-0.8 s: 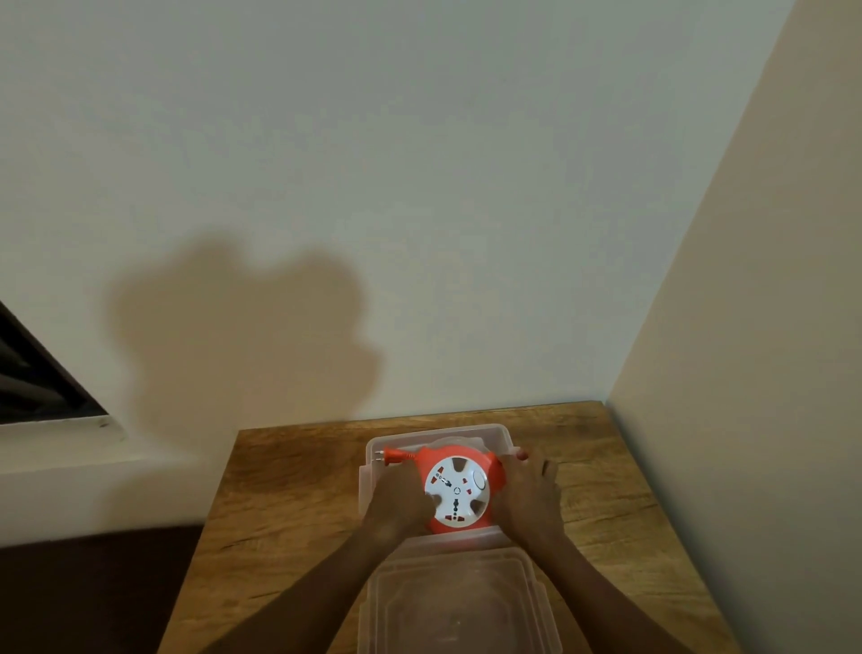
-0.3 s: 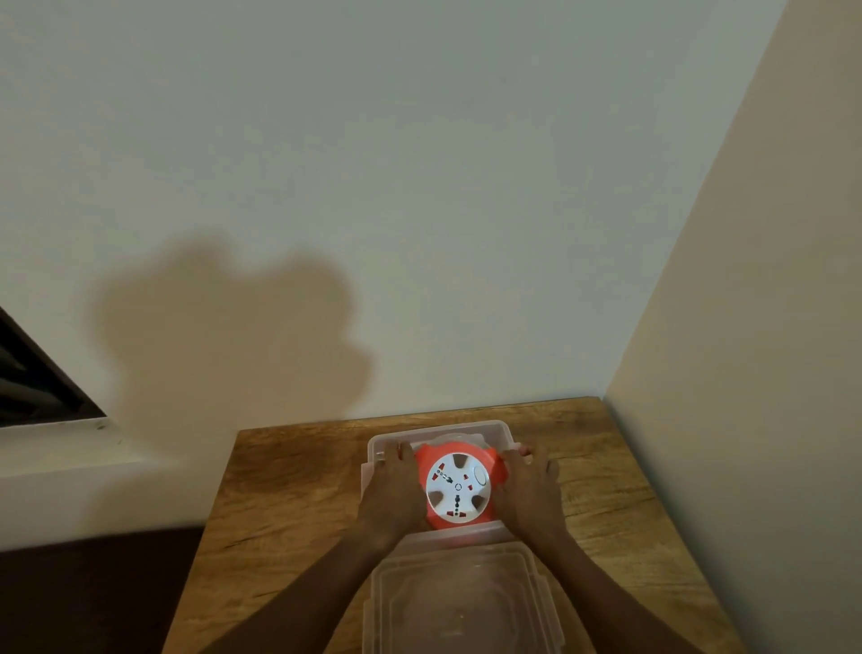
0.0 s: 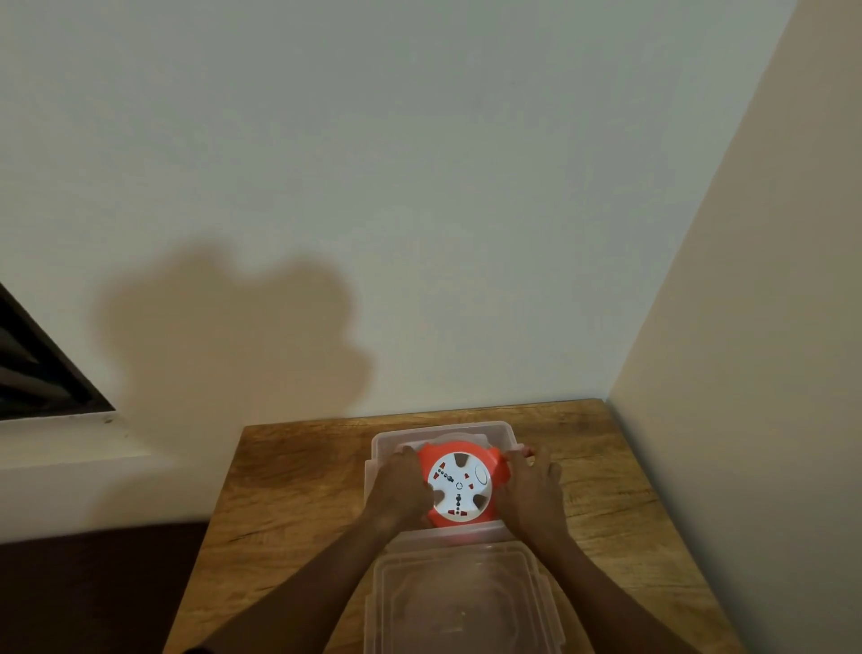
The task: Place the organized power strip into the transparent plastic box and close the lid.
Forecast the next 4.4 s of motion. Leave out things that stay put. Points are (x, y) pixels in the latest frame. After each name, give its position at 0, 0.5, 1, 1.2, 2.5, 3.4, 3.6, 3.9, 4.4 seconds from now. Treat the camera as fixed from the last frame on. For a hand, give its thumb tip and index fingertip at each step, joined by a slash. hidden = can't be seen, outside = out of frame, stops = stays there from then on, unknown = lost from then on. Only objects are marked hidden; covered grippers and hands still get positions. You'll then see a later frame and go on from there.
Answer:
transparent plastic lid: (463, 603) (463, 603) (466, 624) (467, 626) (450, 480) stops
left hand: (441, 486)/(423, 448) (363, 485)/(365, 492) (381, 594)/(386, 603) (373, 607)/(380, 615) (371, 493)/(361, 483) (374, 487)/(383, 479) (373, 486)/(379, 480) (367, 479)/(377, 473) (373, 473)/(381, 480)
right hand: (476, 484)/(505, 454) (552, 504)/(551, 499) (554, 585)/(552, 602) (564, 591)/(563, 600) (525, 466)/(527, 451) (527, 464)/(521, 464) (519, 452)/(522, 456) (510, 457)/(521, 442) (509, 460)/(513, 448)

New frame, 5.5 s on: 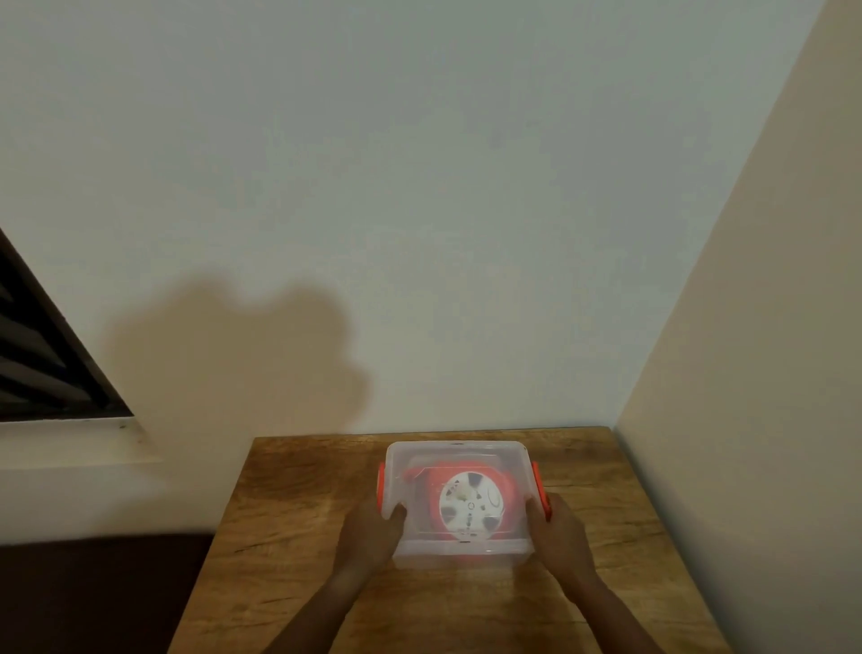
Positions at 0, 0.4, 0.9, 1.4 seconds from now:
round orange and white power strip reel: (470, 503) (511, 508) (593, 466) (588, 444)
transparent plastic box with orange latches: (461, 508) (503, 514) (584, 471) (580, 447)
transparent plastic lid: (461, 496) (504, 500) (589, 458) (584, 433)
left hand: (404, 502)/(389, 487) (455, 529)/(438, 505) (542, 487)/(538, 471) (545, 462)/(532, 450)
right hand: (527, 495)/(524, 500) (578, 509)/(568, 520) (670, 477)/(659, 492) (655, 442)/(646, 451)

